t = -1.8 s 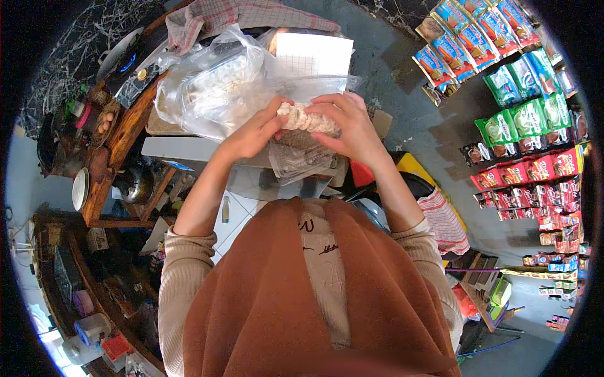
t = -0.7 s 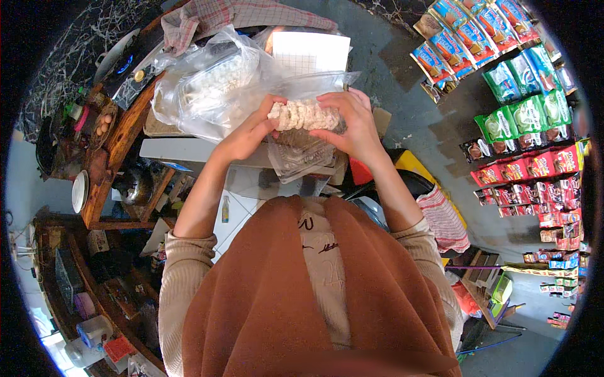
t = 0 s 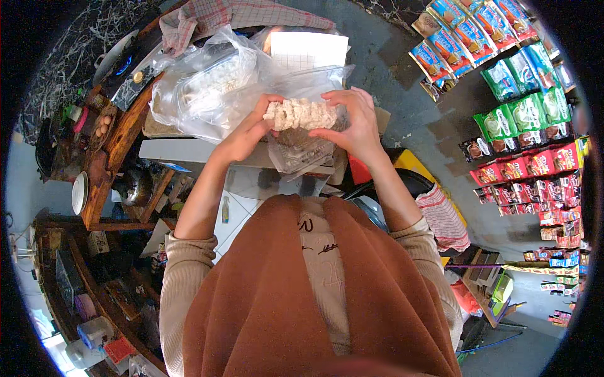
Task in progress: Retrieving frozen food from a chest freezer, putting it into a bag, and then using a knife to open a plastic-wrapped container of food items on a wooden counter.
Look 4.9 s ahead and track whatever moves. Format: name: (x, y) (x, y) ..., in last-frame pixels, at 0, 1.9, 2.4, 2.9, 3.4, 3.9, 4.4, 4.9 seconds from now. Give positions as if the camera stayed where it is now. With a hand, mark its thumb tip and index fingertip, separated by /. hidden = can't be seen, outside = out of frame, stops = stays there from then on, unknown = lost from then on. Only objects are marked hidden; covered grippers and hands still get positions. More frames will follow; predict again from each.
stack of white frozen food pieces: (301, 115) (306, 125) (317, 118) (311, 121) (295, 116) (284, 111) (307, 112) (311, 121)
left hand: (272, 122)/(282, 101) (297, 138)/(304, 117) (300, 107)/(304, 95) (303, 122)/(307, 108) (304, 134)/(308, 108) (305, 120)/(283, 96) (287, 105)/(285, 98) (291, 120)/(288, 97)
right hand: (315, 132)/(331, 104) (317, 134)/(319, 123) (325, 122)/(323, 103) (324, 122)/(313, 95) (343, 104)/(348, 86) (332, 127)/(341, 113) (312, 140)/(322, 116) (322, 139)/(325, 113)

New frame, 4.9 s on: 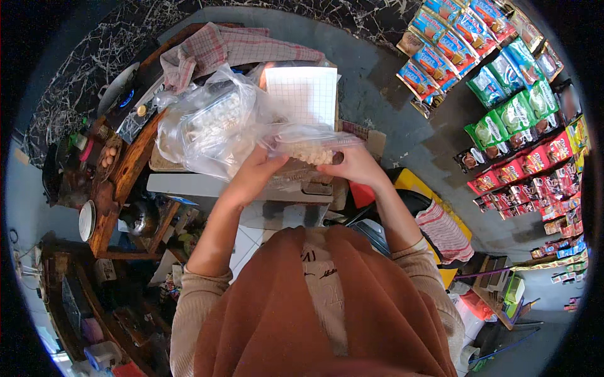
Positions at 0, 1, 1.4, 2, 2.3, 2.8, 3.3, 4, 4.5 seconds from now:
stack of white frozen food pieces: (308, 153) (307, 152) (308, 160) (311, 164) (309, 176) (255, 242) (199, 336) outside outside
clear plastic clamshell container: (305, 158) (305, 158) (305, 158) (307, 161) (290, 173) (205, 257) (185, 358) outside outside
left hand: (288, 154)/(285, 131) (302, 164)/(298, 142) (301, 171)/(305, 145) (296, 183)/(306, 151) (259, 199)/(250, 190) (239, 265)/(236, 242) (198, 352)/(191, 346) outside outside
right hand: (320, 169)/(321, 144) (307, 135)/(307, 135) (309, 149)/(306, 141) (347, 136)/(339, 152) (339, 155)/(340, 161) (291, 218)/(294, 200) (189, 319)/(186, 306) outside outside

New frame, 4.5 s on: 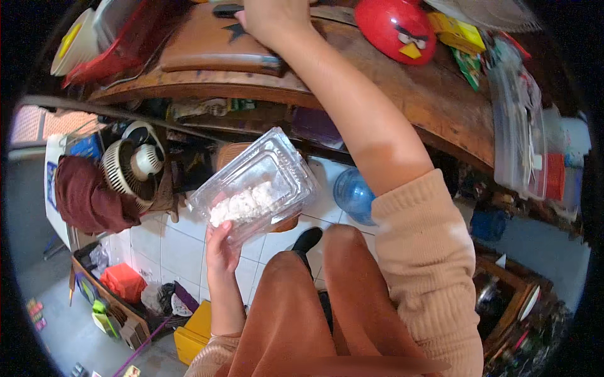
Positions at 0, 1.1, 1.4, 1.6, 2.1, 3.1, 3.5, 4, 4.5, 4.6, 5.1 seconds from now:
stack of white frozen food pieces: (243, 205) (449, 370) (469, 363) (486, 349) (507, 333) (501, 329) (502, 330) (511, 332) (513, 332) (513, 331) (504, 328)
clear plastic clamshell container: (255, 187) outside outside (488, 361) (514, 342) (514, 342) (514, 342) (514, 342) (514, 342) (514, 342) (511, 335)
small dark-handled knife: (229, 11) outside outside (468, 371) (482, 353) (505, 340) (507, 344) (503, 344) (498, 340) stops
left hand: (227, 224)/(224, 196) (460, 366)/(458, 358) (476, 361)/(476, 353) (493, 345)/(493, 338) (515, 319)/(514, 314) (499, 326)/(504, 326) (499, 329)/(505, 327) (514, 333)/(509, 331) (512, 337)/(509, 332) (511, 336)/(510, 329) (501, 326)/(508, 323)
right hand: (247, 4)/(255, 3) outside outside (475, 367)/(472, 363) (490, 351)/(483, 347) (505, 339)/(504, 341) (509, 343)/(507, 344) (505, 344)/(503, 343) (498, 340)/(495, 343) (498, 341)/(496, 345) (495, 339)/(491, 344)

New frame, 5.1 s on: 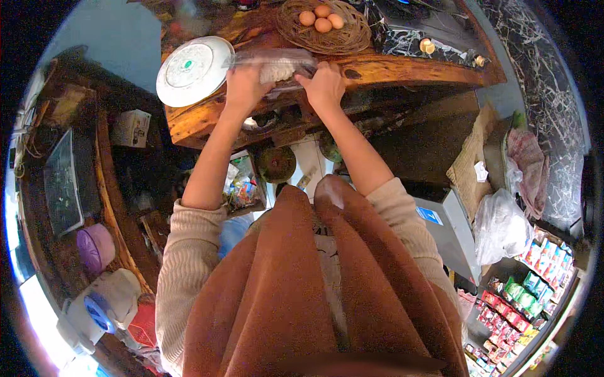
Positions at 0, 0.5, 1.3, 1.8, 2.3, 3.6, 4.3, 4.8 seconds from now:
stack of white frozen food pieces: (276, 72) (293, 79) (225, 191) (229, 363) (218, 376) (206, 367) (211, 371) (212, 373)
clear plastic clamshell container: (274, 71) (285, 85) (223, 216) (225, 370) (217, 376) stops
small dark-handled knife: (306, 72) hidden hidden (218, 353) (199, 362) (213, 371) (205, 375) (208, 374)
left hand: (273, 87)/(262, 68) (241, 77)/(267, 70) (208, 225)/(208, 211) (236, 374)/(231, 365) outside (213, 362)/(207, 368) (213, 363)/(210, 374) (212, 364)/(210, 374)
right hand: (304, 75)/(318, 70) (334, 83)/(336, 71) (242, 155)/(243, 150) (222, 349)/(218, 354) (199, 359)/(194, 363) (211, 372)/(209, 369) outside/(205, 372) (211, 375)/(209, 372)

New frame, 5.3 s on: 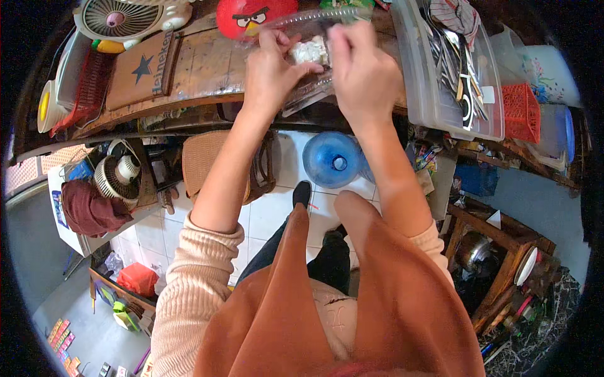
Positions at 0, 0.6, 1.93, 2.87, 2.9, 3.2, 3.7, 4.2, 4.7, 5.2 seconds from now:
stack of white frozen food pieces: (309, 52) (312, 51) (316, 53) (347, 57) (348, 57) (346, 54) (350, 52) (350, 53) (345, 55) (345, 57)
clear plastic clamshell container: (311, 57) (312, 57) (320, 63) (326, 66) (326, 66) (327, 67) (325, 65) (326, 63) (321, 66) (323, 69)
small dark-handled knife: (330, 42) hidden (364, 45) (373, 60) (373, 59) (358, 55) (365, 50) (394, 77) (383, 72) (372, 67)
left hand: (320, 65)/(281, 40) (320, 59)/(285, 41) (309, 58)/(292, 29) (350, 63)/(348, 30) (350, 62)/(349, 30) (347, 64)/(343, 29) (343, 62)/(339, 34) (347, 58)/(346, 33) (342, 60)/(331, 33) (329, 62)/(324, 24)
right hand: (327, 40)/(341, 46) (328, 40)/(337, 39) (373, 53)/(373, 52) (379, 57)/(383, 51) (378, 56)/(383, 50) (372, 57)/(374, 47) (375, 50)/(377, 50) (398, 82)/(400, 76) (385, 35)/(382, 34) (385, 73)/(383, 65)

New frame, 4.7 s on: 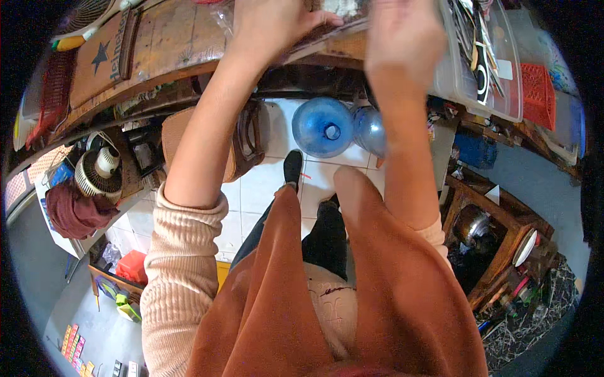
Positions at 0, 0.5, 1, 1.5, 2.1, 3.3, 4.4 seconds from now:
stack of white frozen food pieces: (340, 7) (341, 7) (313, 12) (297, 14) (291, 13) (302, 7) (297, 4)
clear plastic clamshell container: (310, 21) (312, 23) (310, 28) (299, 30) (295, 29) (303, 24) (305, 18)
small dark-handled knife: (391, 27) (376, 19) (308, 42) (337, 12) (307, 12) hidden hidden
left hand: (336, 13)/outside (319, 15)/outside (281, 21)/outside (297, 19)/outside (301, 20)/outside (296, 14)/outside (297, 11)/outside
right hand: outside (394, 28)/(391, 18) (320, 57)/(326, 43) outside (311, 4)/outside outside outside

